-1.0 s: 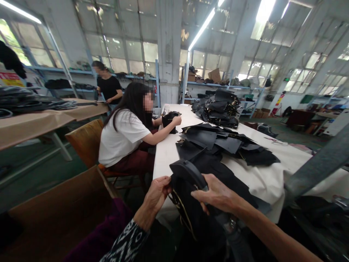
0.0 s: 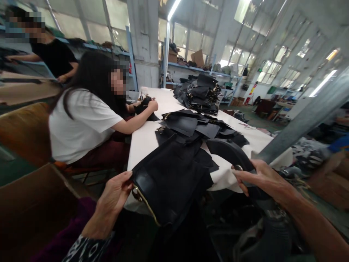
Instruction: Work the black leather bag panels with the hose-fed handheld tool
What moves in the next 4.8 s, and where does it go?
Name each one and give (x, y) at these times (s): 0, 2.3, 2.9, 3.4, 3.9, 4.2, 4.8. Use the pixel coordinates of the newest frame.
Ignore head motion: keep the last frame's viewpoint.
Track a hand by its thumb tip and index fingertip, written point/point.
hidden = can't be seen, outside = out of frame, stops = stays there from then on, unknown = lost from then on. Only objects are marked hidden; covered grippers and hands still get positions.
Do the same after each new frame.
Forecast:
black hose-fed handheld tool: (238, 158) (267, 194) (221, 156) (220, 160) (222, 165) (237, 165) (237, 206)
black leather bag panel with gold zipper: (168, 182) (185, 173) (183, 173) (180, 173) (181, 174) (187, 169) (187, 172)
left hand: (136, 174)/(135, 175) (203, 163)/(203, 159) (197, 162)/(201, 158) (195, 163)/(198, 158) (196, 163)/(199, 160) (195, 170)/(201, 165) (203, 186)/(203, 189)
right hand: (232, 171)/(241, 181) (270, 209)/(265, 210) (219, 161)/(221, 164) (216, 167)/(220, 171) (220, 171)/(224, 178) (232, 174)/(237, 180) (240, 229)/(240, 227)

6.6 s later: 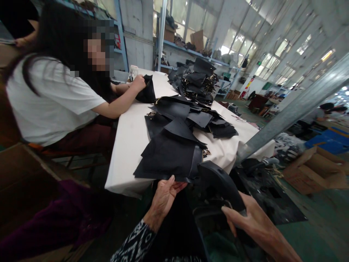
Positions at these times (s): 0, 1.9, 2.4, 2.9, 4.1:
black hose-fed handheld tool: (225, 186) hidden hidden (184, 149) (168, 127)
black leather bag panel with gold zipper: (169, 159) (192, 144) (162, 159) (162, 162) (157, 158)
left hand: (177, 176)/(181, 181) (201, 138)/(195, 137) (133, 137)/(129, 138) (154, 144)/(143, 142) (135, 133)/(132, 130)

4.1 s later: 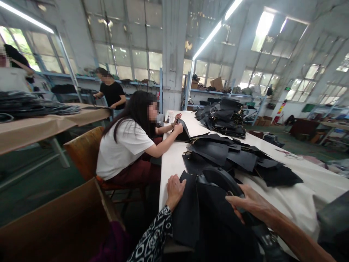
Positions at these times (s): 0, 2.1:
black leather bag panel with gold zipper: (207, 215) outside
left hand: (183, 180)/(179, 175) (181, 214)/(183, 207)

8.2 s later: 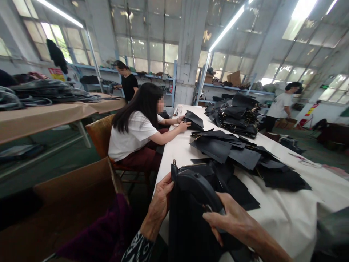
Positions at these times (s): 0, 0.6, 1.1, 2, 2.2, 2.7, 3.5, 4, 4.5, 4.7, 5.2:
black hose-fed handheld tool: (203, 191) (260, 208) (256, 206) (280, 209) (276, 217) outside outside outside outside outside (258, 228)
black leather bag panel with gold zipper: (191, 222) (212, 213) (219, 222) (223, 248) (227, 255) (217, 181) (200, 190) (202, 189) (202, 189) (202, 189) (201, 186)
left hand: (176, 182)/(177, 169) (212, 178)/(211, 173) (223, 191)/(226, 191) (217, 202)/(223, 197) (222, 211)/(228, 203) (213, 159)/(221, 155) (205, 215)/(212, 213) (205, 212)/(210, 210) stops
right hand: (205, 213)/(207, 214) (256, 222)/(261, 232) (253, 221)/(256, 227) (282, 237)/(291, 249) (272, 242)/(277, 247) outside outside outside outside outside outside/(265, 259)

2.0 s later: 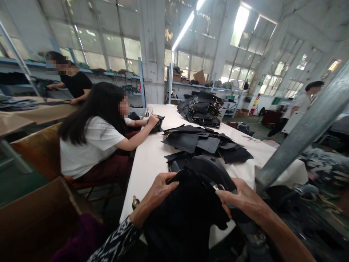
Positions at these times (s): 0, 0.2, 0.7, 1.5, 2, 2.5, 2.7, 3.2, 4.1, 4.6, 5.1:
black hose-fed handheld tool: (217, 173) (214, 179) (245, 167) (217, 217) (221, 218) (221, 236) (217, 217) (209, 193) (217, 185) (206, 163) (203, 159)
black leather bag panel with gold zipper: (183, 217) (185, 220) (172, 165) (168, 179) (170, 178) (170, 178) (170, 178) (169, 176) (169, 178) (169, 178) hidden
left hand: (180, 184)/(185, 179) (183, 189)/(189, 182) (166, 148)/(173, 143) (174, 199)/(180, 196) stops
right hand: (217, 191)/(224, 197) (211, 196)/(216, 199) (249, 189)/(248, 199) (221, 245)/(224, 247) (225, 240)/(226, 238) outside/(227, 249) (224, 245)/(222, 235) (212, 215)/(213, 212) (218, 200)/(222, 206) (202, 171)/(206, 175) (198, 164)/(202, 168)

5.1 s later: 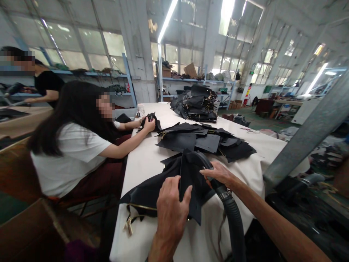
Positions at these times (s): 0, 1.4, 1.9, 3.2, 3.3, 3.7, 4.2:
black hose-fed handheld tool: (205, 164) (271, 195) (253, 234) (203, 248) (199, 225) (208, 243) (200, 213)
black leather bag panel with gold zipper: hidden (161, 119) (179, 191) (177, 196) (175, 196) (174, 196) (169, 200)
right hand: (200, 172)/(206, 176) (273, 216)/(279, 224) outside outside (205, 260)/(212, 257) outside (203, 248)/(213, 248)

